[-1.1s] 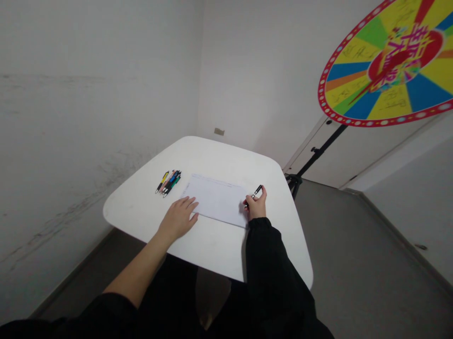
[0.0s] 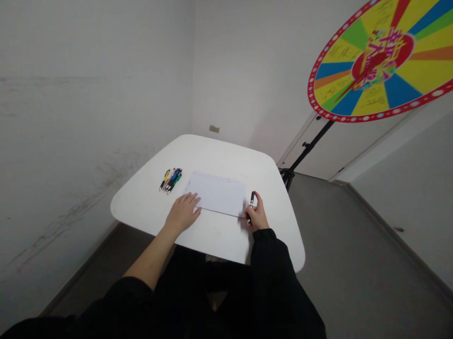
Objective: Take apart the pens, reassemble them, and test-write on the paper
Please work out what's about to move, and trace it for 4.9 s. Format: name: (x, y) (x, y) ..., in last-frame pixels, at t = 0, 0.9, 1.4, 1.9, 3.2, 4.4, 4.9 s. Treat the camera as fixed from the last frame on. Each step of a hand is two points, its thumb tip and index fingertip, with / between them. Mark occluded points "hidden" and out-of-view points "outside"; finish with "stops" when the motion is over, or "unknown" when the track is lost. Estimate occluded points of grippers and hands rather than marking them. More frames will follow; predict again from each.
blue pen barrel: (174, 178) (174, 178) (174, 178) (174, 178) (174, 178) (180, 169) (186, 200)
left hand: (199, 208)/(201, 199) (199, 208)/(201, 199) (199, 208)/(201, 199) (199, 208)/(202, 199) (199, 207)/(202, 198) (180, 178)/(179, 182) (203, 204)/(200, 202)
right hand: (246, 209)/(255, 192) (251, 206)/(262, 194) (249, 204)/(258, 194) (248, 205)/(260, 192) (256, 199)/(256, 198) (256, 210)/(254, 206) (210, 209)/(207, 205)

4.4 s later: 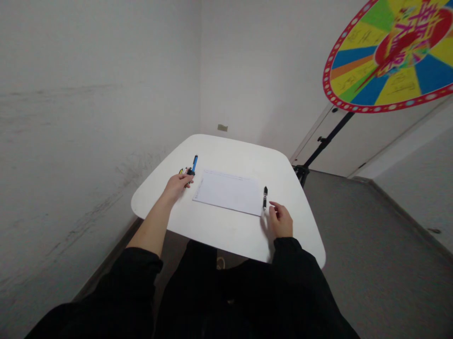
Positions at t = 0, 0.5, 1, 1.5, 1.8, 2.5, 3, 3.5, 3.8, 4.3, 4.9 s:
blue pen barrel: (193, 168) (201, 198) (204, 202) (206, 203) (205, 202) (205, 202) (205, 202) (206, 203) (206, 202) (205, 201) (197, 198)
left hand: (193, 177)/(193, 181) (217, 201)/(214, 199) (218, 206)/(215, 204) (218, 204)/(213, 206) (217, 203)/(213, 205) (217, 203)/(212, 204) (218, 203)/(213, 204) (218, 203)/(213, 204) (218, 203)/(213, 204) (217, 201)/(212, 203) (209, 196)/(204, 199)
right hand: (271, 207)/(268, 203) (224, 206)/(220, 202) (223, 207)/(221, 213) (222, 210)/(223, 211) (224, 206)/(221, 211) (222, 209)/(223, 204) (221, 209)/(223, 202) (224, 207)/(223, 204) (223, 210)/(224, 205) (225, 208)/(222, 205) (228, 205)/(227, 202)

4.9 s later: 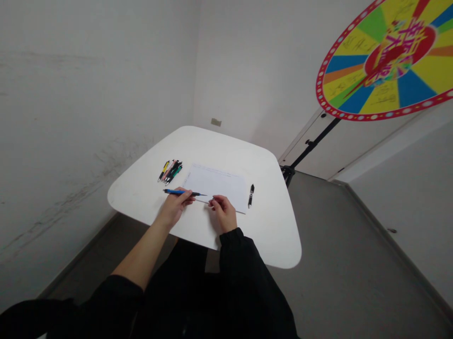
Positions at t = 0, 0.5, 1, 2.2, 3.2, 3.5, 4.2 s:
blue pen barrel: (181, 192) (166, 195) (168, 195) (169, 195) (168, 196) (166, 195) (162, 193)
small metal pen tip: (212, 199) (208, 186) (195, 188) stops
thin ink refill: (202, 195) (188, 194) (191, 196) (192, 197) hidden hidden (189, 193)
black pen grip sleeve: (195, 194) (180, 194) (183, 196) (184, 196) (184, 197) (181, 196) (178, 193)
left hand: (194, 192)/(189, 194) (178, 191)/(173, 194) (181, 193)/(177, 196) (181, 194)/(178, 196) (182, 194)/(182, 194) (178, 190)/(183, 190) (173, 188)/(176, 187)
right hand: (213, 201)/(213, 198) (207, 187)/(205, 185) (197, 189)/(194, 188) (198, 191)/(196, 187) (193, 199)/(192, 199) (196, 199)/(194, 199) (204, 194)/(203, 195)

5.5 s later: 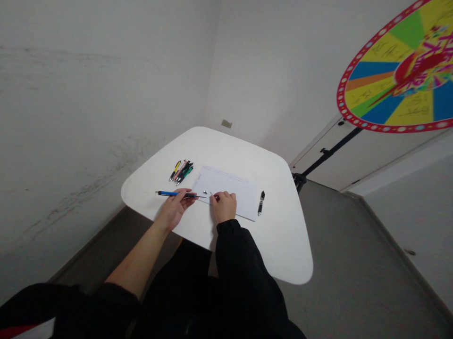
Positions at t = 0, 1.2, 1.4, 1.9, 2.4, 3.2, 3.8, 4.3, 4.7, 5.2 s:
blue pen barrel: (174, 194) (175, 194) (175, 194) (174, 194) (175, 194) (175, 194) (184, 198) (194, 200) (194, 201) (185, 196)
thin ink refill: (200, 197) (202, 198) (203, 198) (229, 195) (223, 200) (220, 200) stops
black pen grip sleeve: (190, 195) (191, 196) (190, 196) (190, 195) (190, 195) (190, 195) (199, 203) (203, 207) (203, 208) (197, 200)
left hand: (186, 190)/(189, 190) (188, 191)/(190, 191) (187, 190)/(189, 191) (186, 190)/(189, 191) (187, 190)/(189, 191) (187, 190)/(189, 191) (197, 197)/(198, 200) (204, 203)/(203, 207) (205, 202)/(203, 206) (197, 194)/(196, 198)
right hand: (213, 196)/(214, 198) (206, 200)/(203, 199) (210, 200)/(208, 200) (235, 200)/(233, 202) (227, 204)/(227, 208) (221, 206)/(224, 210) (202, 210)/(201, 206) (203, 211)/(204, 211) (205, 210)/(205, 210) (208, 208)/(207, 208)

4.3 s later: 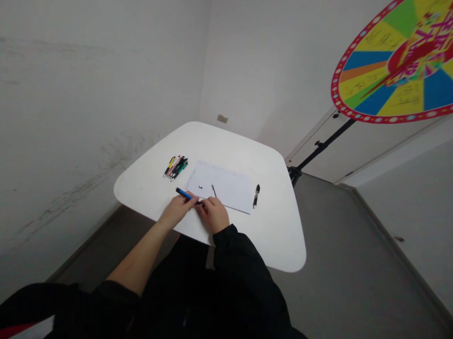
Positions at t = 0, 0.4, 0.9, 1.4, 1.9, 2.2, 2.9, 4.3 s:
blue pen barrel: (188, 196) (189, 196) (179, 191) (178, 192) (179, 192) (179, 191) (179, 192) (185, 195)
black pen grip sleeve: (197, 202) (198, 203) (192, 195) (192, 195) (192, 195) (192, 196) (192, 196) (198, 200)
left hand: (198, 198)/(198, 202) (199, 197)/(198, 201) (191, 189)/(191, 193) (189, 189)/(190, 193) (190, 189)/(190, 194) (189, 189)/(190, 193) (190, 189)/(190, 194) (198, 197)/(197, 198)
right hand: (198, 206)/(200, 206) (200, 205)/(201, 205) (203, 202)/(202, 203) (224, 194)/(223, 196) (222, 192)/(222, 195) (222, 193)/(222, 195) (221, 193)/(222, 194) (201, 203)/(200, 201)

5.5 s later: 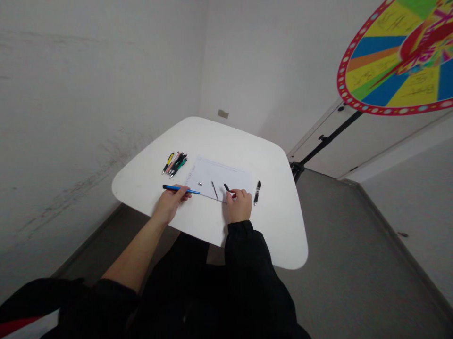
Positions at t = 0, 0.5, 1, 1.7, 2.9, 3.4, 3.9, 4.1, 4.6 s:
blue pen barrel: (181, 189) (181, 190) (181, 189) (190, 195) (235, 195) stops
left hand: (188, 187)/(187, 189) (188, 187)/(188, 189) (188, 187)/(188, 190) (195, 195)/(195, 197) (195, 192)/(196, 198) (193, 190)/(192, 203) (198, 200)/(186, 214) stops
right hand: (230, 192)/(230, 193) (229, 194)/(230, 196) (229, 194)/(232, 193) (202, 204)/(203, 204) (237, 204)/(238, 209) stops

